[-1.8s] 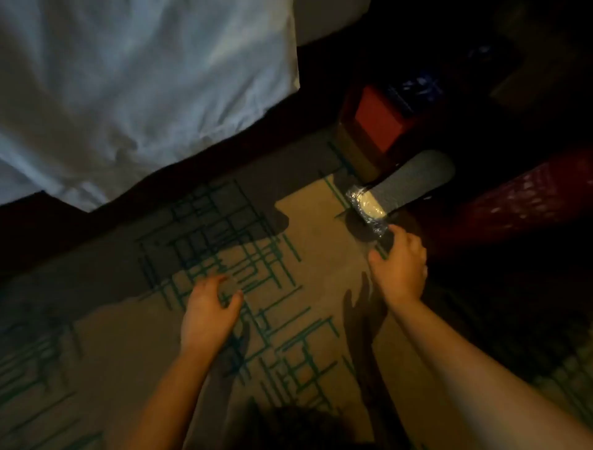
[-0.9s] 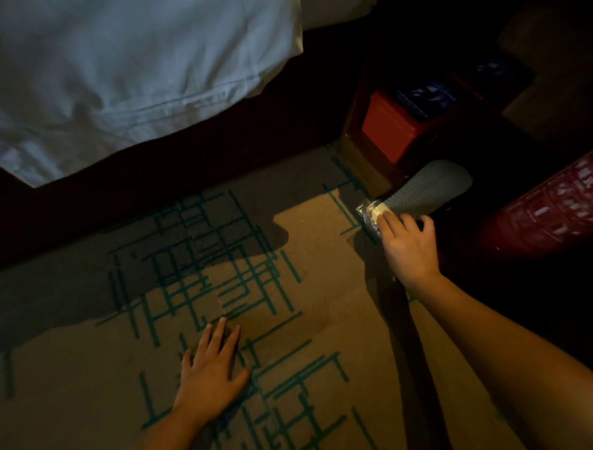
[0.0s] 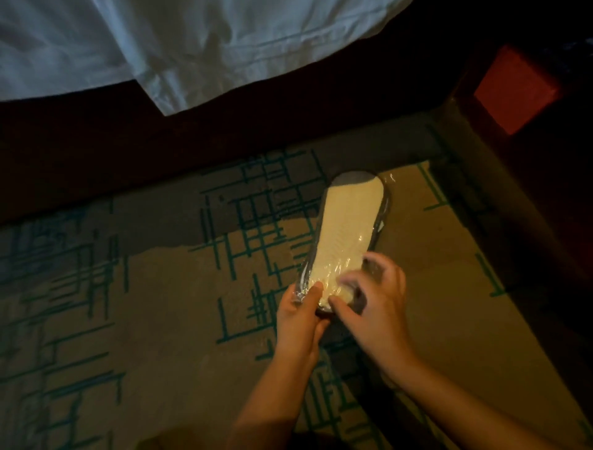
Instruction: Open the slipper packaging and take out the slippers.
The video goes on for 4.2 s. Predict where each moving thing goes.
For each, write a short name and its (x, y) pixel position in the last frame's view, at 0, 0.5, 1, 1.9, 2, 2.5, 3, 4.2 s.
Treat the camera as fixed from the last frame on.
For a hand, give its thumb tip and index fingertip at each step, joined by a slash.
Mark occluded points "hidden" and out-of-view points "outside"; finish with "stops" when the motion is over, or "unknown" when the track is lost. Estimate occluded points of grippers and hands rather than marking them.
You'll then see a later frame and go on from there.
white slipper with grey trim: (346, 238) (307, 230) (326, 222) (310, 230) (293, 234) (278, 257) (238, 263) (278, 264)
clear plastic slipper bag: (345, 239) (305, 232) (327, 225) (312, 244) (296, 247) (283, 268) (251, 274) (204, 258)
left hand: (320, 285)/(319, 279) (287, 292)/(254, 265) (301, 293)/(301, 278) (231, 302)/(230, 283) (246, 283)/(258, 280) (291, 301)/(297, 291) (261, 294)/(264, 283) (216, 272)/(218, 269)
right hand: (329, 298)/(337, 275) (307, 292)/(308, 279) (322, 285)/(326, 268) (324, 267)/(326, 261) (319, 274)/(320, 264) (314, 298)/(316, 279) (333, 271)/(331, 268) (340, 267)/(342, 261)

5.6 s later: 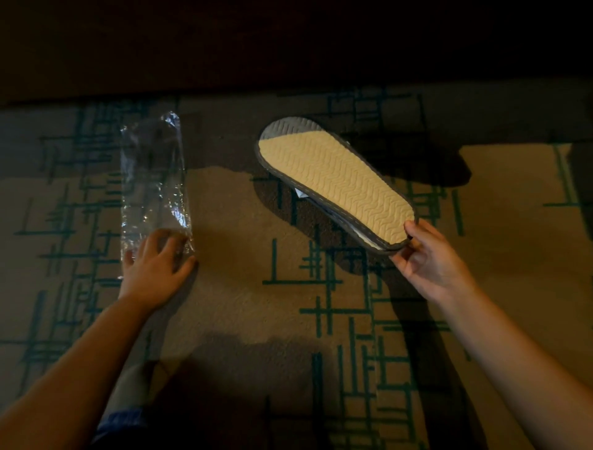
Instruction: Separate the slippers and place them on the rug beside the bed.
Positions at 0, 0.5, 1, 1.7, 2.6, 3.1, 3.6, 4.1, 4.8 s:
white slipper with grey trim: (335, 183) (337, 204) (409, 203) (403, 221) (435, 217) (318, 224) (326, 246) (331, 237) (328, 197)
white slipper with grey trim: (332, 220) (343, 239) (417, 213) (414, 226) (426, 317) (420, 239) (416, 241) (397, 237) (392, 192)
left hand: (198, 256)/(184, 234) (269, 240)/(274, 193) (357, 252)/(359, 233) (393, 275)/(394, 250) (395, 269)/(399, 265) (293, 280)/(291, 258) (331, 332)/(327, 267) (338, 322)/(332, 267) (333, 273)/(328, 232)
right hand: (402, 223)/(401, 219) (422, 224)/(407, 214) (459, 200)/(428, 195) (402, 258)/(411, 222) (475, 268)/(486, 255) (399, 303)/(403, 254) (392, 318)/(396, 260) (387, 320)/(375, 268) (387, 267)/(374, 226)

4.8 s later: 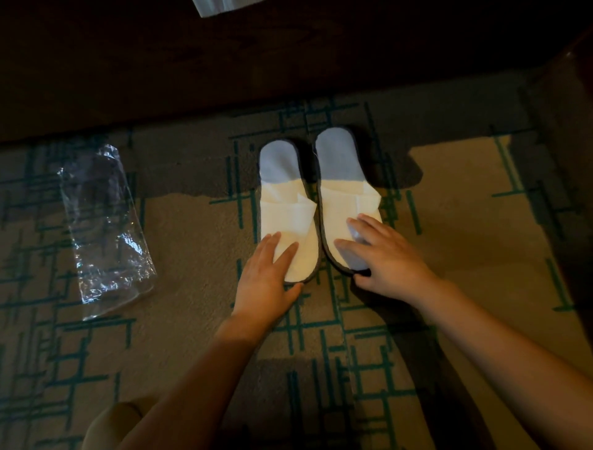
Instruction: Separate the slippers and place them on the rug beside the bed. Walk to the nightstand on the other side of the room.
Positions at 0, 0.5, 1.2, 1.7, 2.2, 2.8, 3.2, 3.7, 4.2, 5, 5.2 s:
white slipper with grey trim: (288, 211) (285, 187) (283, 183) (282, 182) (282, 182) (282, 182) (282, 182) (282, 182) (282, 182) hidden hidden
white slipper with grey trim: (347, 199) (343, 176) (343, 171) (343, 167) (343, 167) (343, 167) (343, 167) (343, 167) (343, 167) hidden hidden
left hand: (299, 287)/(291, 246) (300, 255)/(290, 213) (301, 250)/(287, 220) (155, 343)/(173, 300) unknown
right hand: (350, 275)/(333, 235) (347, 248)/(330, 210) (344, 241)/(337, 208) (339, 309)/(349, 292) unknown

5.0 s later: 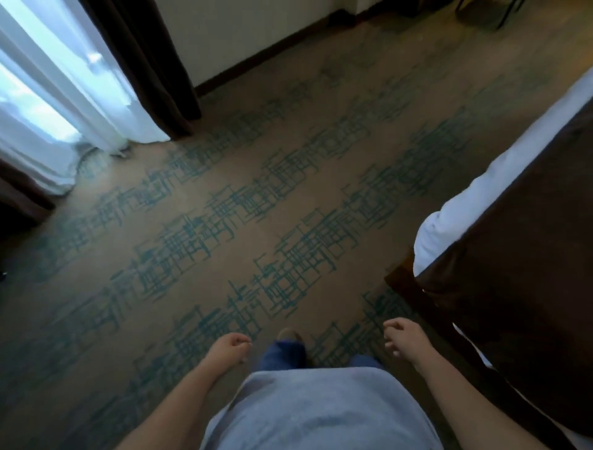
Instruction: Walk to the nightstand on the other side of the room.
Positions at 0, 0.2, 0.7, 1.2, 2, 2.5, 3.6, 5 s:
left hand: (247, 344)/(252, 343) (235, 258)/(240, 258) (284, 166)/(288, 167) (324, 107)/(326, 108) (408, 37)/(410, 39) (458, 9)/(460, 11) outside outside
right hand: (389, 332)/(384, 327) (370, 310)/(369, 308) (384, 184)/(379, 185) (405, 125)/(402, 125) (477, 69)/(471, 71) (530, 24)/(526, 28) outside outside

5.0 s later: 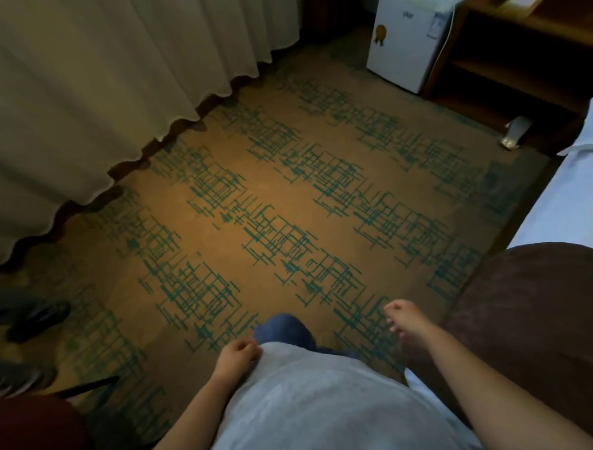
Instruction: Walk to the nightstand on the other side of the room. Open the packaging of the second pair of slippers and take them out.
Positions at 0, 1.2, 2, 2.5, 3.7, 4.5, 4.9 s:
left hand: (259, 347)/(261, 349) (380, 107)/(383, 109) (460, 33)/(464, 35) (501, 12)/(501, 17) (459, 134)/(458, 135) (467, 141)/(468, 135) (466, 141)/(468, 135)
right hand: (387, 309)/(383, 315) (466, 155)/(458, 162) (522, 81)/(514, 91) (537, 73)/(532, 77) (494, 150)/(497, 153) (502, 152)/(512, 140) (502, 150)/(507, 139)

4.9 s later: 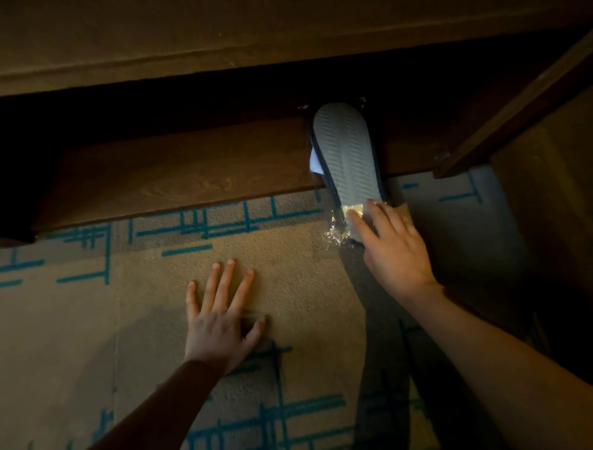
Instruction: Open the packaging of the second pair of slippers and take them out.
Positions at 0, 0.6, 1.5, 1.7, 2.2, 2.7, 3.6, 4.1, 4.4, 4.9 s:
stacked pair of white slippers: (348, 173) (290, 259) (206, 311) (183, 292) (145, 289) (94, 300) (155, 340) (194, 332) (245, 308) (240, 284)
clear plastic slipper bag: (348, 176) (287, 263) (203, 313) (178, 297) (139, 292) (94, 309) (154, 338) (81, 320) (77, 330) (72, 346)
left hand: (264, 315)/(248, 271) (241, 380)/(233, 331) (218, 371)/(226, 332) (216, 359)/(212, 357) (196, 363)/(202, 339) (159, 351)/(155, 350) (134, 362)/(165, 336) (77, 350)/(95, 333) unknown
right hand: (372, 254)/(357, 211) (326, 364)/(300, 312) (272, 397)/(260, 345) (272, 391)/(263, 368) (258, 408)/(254, 400) (269, 386)/(259, 372) (250, 373)/(250, 364) (293, 358)/(298, 329) (329, 340)/(334, 313) (327, 328)/(330, 302)

